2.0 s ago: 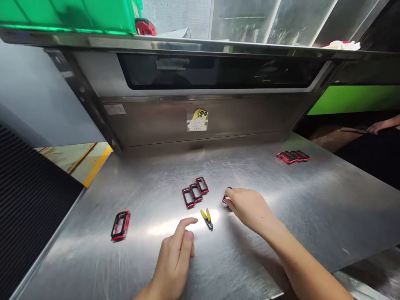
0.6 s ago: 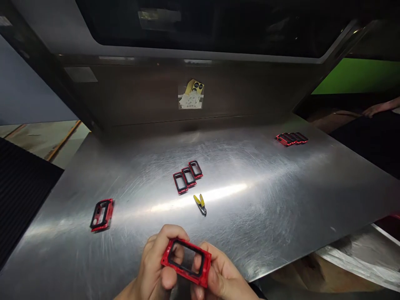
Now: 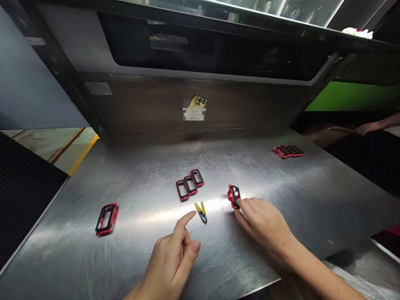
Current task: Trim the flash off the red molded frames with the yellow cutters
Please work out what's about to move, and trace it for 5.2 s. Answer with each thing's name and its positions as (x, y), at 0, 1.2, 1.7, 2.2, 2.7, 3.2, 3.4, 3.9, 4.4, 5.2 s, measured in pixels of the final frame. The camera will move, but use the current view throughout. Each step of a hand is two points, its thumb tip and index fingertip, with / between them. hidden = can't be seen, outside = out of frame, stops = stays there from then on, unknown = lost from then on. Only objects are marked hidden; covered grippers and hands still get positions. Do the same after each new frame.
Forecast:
red and black molded frame: (182, 190) (182, 244) (188, 253) (189, 243) (192, 244) (190, 243) (188, 236) (191, 232) (189, 230) (188, 231)
left hand: (194, 239)/(196, 214) (170, 229)/(186, 228) (177, 239)/(190, 232) (181, 249)/(191, 227) (188, 234)/(190, 253) (190, 223)/(188, 264) (191, 219)/(186, 261) (193, 225)/(186, 272) (187, 221)/(186, 259) (186, 226)/(186, 246)
right hand: (240, 209)/(237, 213) (186, 281)/(187, 272) (201, 281)/(195, 277) (200, 256)/(197, 262) (199, 239)/(199, 258) (196, 235)/(197, 259) (190, 259)/(190, 266) (199, 226)/(196, 252) (200, 225)/(195, 246) (198, 221)/(191, 248)

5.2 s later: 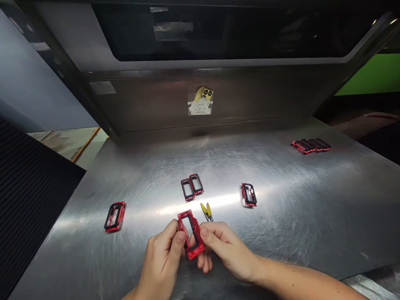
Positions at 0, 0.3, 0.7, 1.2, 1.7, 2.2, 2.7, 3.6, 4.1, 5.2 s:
red and black molded frame: (191, 234) (191, 237) (190, 238) (197, 274) (181, 235) (178, 233) (177, 227) (185, 232) (186, 231) (187, 249)
yellow-handled cutters: (208, 212) (208, 212) (208, 212) (208, 212) (207, 209) (195, 220) (202, 209) (191, 240) (191, 240) hidden
left hand: (186, 231)/(188, 250) (185, 240)/(189, 252) (186, 238)/(188, 256) (200, 242)/(201, 279) (183, 214)/(196, 240) (180, 214)/(194, 232) (178, 209)/(191, 226) (185, 213)/(195, 252) (186, 212)/(192, 257) (190, 226)/(193, 267)
right hand: (200, 227)/(193, 252) (201, 233)/(192, 252) (200, 234)/(193, 256) (200, 276)/(205, 267) (207, 207)/(207, 214) (197, 224)/(196, 222) (201, 217)/(200, 203) (191, 251)/(186, 236) (191, 245)/(186, 241) (197, 225)/(208, 245)

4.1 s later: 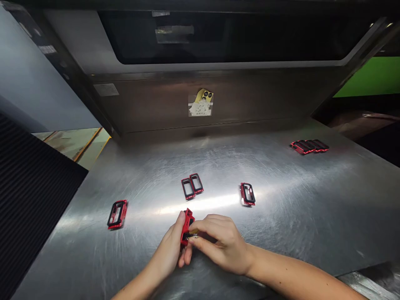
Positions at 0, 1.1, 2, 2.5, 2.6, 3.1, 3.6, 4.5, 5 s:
red and black molded frame: (186, 227) (187, 243) (186, 235) (185, 231) (185, 227) (153, 207) (135, 209) stops
red and black molded frame: (196, 183) (196, 183) (196, 183) (196, 183) (196, 183) (200, 187) (193, 217) (183, 236) (185, 235)
yellow-handled cutters: (192, 235) hidden (201, 227) stops
left hand: (187, 210)/(192, 253) (190, 223)/(193, 262) (191, 219)/(190, 250) (184, 213)/(191, 247) (186, 213)/(190, 240) (160, 203)/(148, 213) (164, 202)/(163, 200) (172, 230)/(176, 247) (173, 217)/(182, 237)
right hand: (192, 240)/(187, 237) (198, 221)/(208, 241) (197, 291)/(183, 279) (207, 270)/(188, 263) (207, 231)/(193, 223) (203, 198)/(200, 198) (206, 215)/(202, 223) (197, 226)/(189, 250) (197, 236)/(192, 248)

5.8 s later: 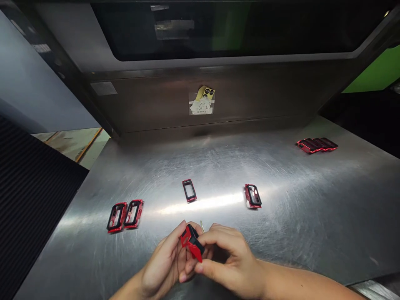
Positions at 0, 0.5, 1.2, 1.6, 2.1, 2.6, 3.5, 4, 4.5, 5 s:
red and black molded frame: (192, 242) (193, 249) (196, 260) (192, 248) (190, 257) (192, 254) (197, 256) (191, 241) (198, 234) (198, 245)
left hand: (190, 221)/(203, 242) (191, 261)/(193, 230) (201, 291)/(199, 242) (191, 272)/(192, 241) (180, 234)/(181, 258) (179, 243)/(183, 235) (198, 236)/(198, 271) (194, 224)/(190, 260) (189, 244)/(197, 243) (193, 255)/(197, 259)
right hand: (196, 271)/(193, 254) (199, 284)/(199, 279) (204, 260)/(191, 256) (198, 281)/(194, 270) (194, 291)/(201, 288) (198, 282)/(201, 281) (203, 233)/(207, 257) (195, 270)/(188, 264) (199, 246)/(199, 250) (208, 256)/(202, 262)

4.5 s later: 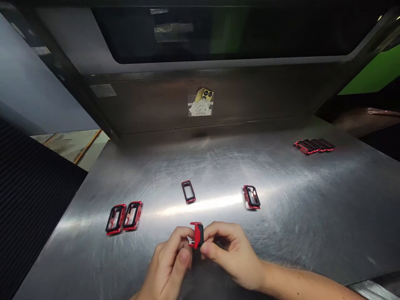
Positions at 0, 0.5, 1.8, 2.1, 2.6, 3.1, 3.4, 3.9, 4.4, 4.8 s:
red and black molded frame: (197, 235) (197, 246) (191, 247) (192, 247) (184, 246) (171, 233) (169, 230) (169, 229) (171, 230) (180, 236)
yellow-handled cutters: (201, 233) (201, 233) (201, 233) (201, 233) (201, 233) (206, 249) (195, 235) (189, 236) (200, 228) (190, 257)
left hand: (188, 246)/(196, 244) (192, 257)/(196, 261) (181, 224)/(188, 248) (180, 225)/(192, 247) (180, 224)/(193, 246) (169, 215)/(170, 240) (168, 211)/(170, 239) (165, 211)/(169, 237) (168, 211)/(173, 237) (177, 214)/(181, 234)
right hand: (198, 247)/(198, 252) (207, 257)/(201, 264) (198, 237)/(194, 256) (199, 237)/(200, 255) (203, 260)/(195, 263) (209, 242)/(189, 241) (200, 238)/(197, 233) (196, 248)/(194, 247) (205, 235)/(197, 228) (198, 259)/(191, 250)

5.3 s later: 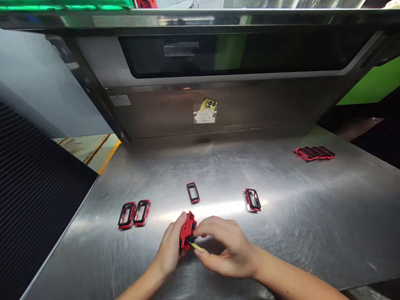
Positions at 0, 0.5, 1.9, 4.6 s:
red and black molded frame: (188, 232) (187, 231) (192, 248) (157, 215)
red and black molded frame: (193, 193) (193, 193) (193, 193) (196, 219)
left hand: (186, 211)/(192, 226) (187, 211)/(193, 227) (196, 224)/(192, 264) unknown
right hand: (200, 248)/(192, 242) (198, 248)/(189, 246) (201, 222)/(210, 240) (207, 228)/(207, 233)

